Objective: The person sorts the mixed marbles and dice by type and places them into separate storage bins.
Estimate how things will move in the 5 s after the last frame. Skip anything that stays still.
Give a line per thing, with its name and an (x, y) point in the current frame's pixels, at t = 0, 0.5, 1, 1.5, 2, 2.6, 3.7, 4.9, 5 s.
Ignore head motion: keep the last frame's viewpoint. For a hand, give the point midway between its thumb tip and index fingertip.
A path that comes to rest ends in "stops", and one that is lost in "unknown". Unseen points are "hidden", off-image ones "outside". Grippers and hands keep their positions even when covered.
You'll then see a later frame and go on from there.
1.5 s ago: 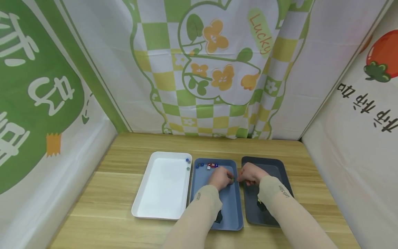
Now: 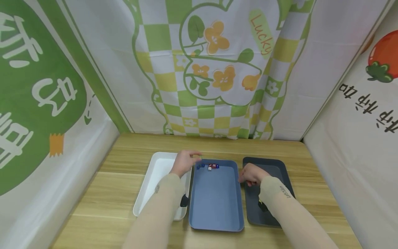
green glass marble: (201, 156) (191, 158) (187, 160) (186, 162) (187, 163) (187, 164) stops
left hand: (196, 155) (186, 157) (182, 159) (181, 161) (182, 162) stops

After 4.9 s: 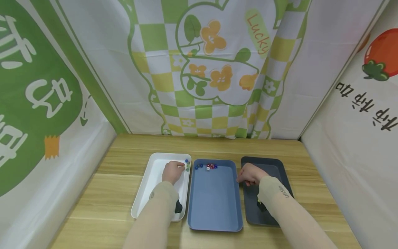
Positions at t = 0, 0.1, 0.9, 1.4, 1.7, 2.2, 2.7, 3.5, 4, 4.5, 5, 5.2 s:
left hand: (180, 165) (180, 165) (179, 168) (184, 182) stops
right hand: (231, 179) (232, 179) (232, 180) (232, 180) (231, 180) (232, 180) (231, 172) (211, 164) (211, 166) (210, 169) stops

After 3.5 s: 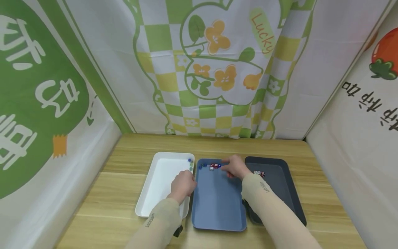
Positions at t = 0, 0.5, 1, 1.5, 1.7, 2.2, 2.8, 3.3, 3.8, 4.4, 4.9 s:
blue die: (220, 166) (220, 166) (219, 167) (219, 167) (218, 170) (219, 173) (219, 169) (222, 165) (232, 162) (250, 163) (262, 167)
right hand: (215, 164) (214, 166) (213, 169) (213, 170) (213, 170) (213, 172) (213, 169) (217, 164) (226, 162) (243, 162) (255, 167)

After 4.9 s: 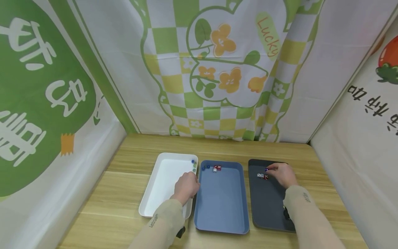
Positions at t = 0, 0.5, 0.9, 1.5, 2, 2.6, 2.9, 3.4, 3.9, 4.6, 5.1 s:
blue die: (266, 169) (271, 174) (272, 176) stops
right hand: (259, 169) (264, 173) (264, 176) (264, 178) (264, 177) (260, 169) (254, 162) (237, 156) (222, 161) (214, 168) (215, 169)

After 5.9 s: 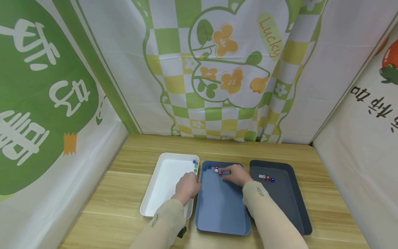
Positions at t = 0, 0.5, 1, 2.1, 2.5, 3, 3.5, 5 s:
red die: (220, 173) (220, 178) (220, 180) (247, 170) (258, 175) (263, 182) (265, 187) hidden
right hand: (215, 174) (213, 178) (213, 180) (240, 169) (251, 174) (255, 182) (257, 186) (242, 174)

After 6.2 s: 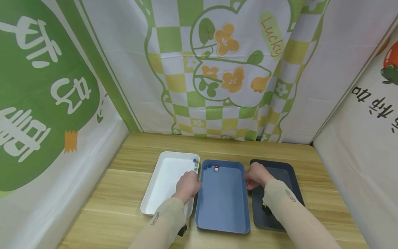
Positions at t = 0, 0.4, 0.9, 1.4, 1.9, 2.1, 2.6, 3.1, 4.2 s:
left hand: (192, 185) (194, 186) (194, 182) (201, 169) (205, 166) stops

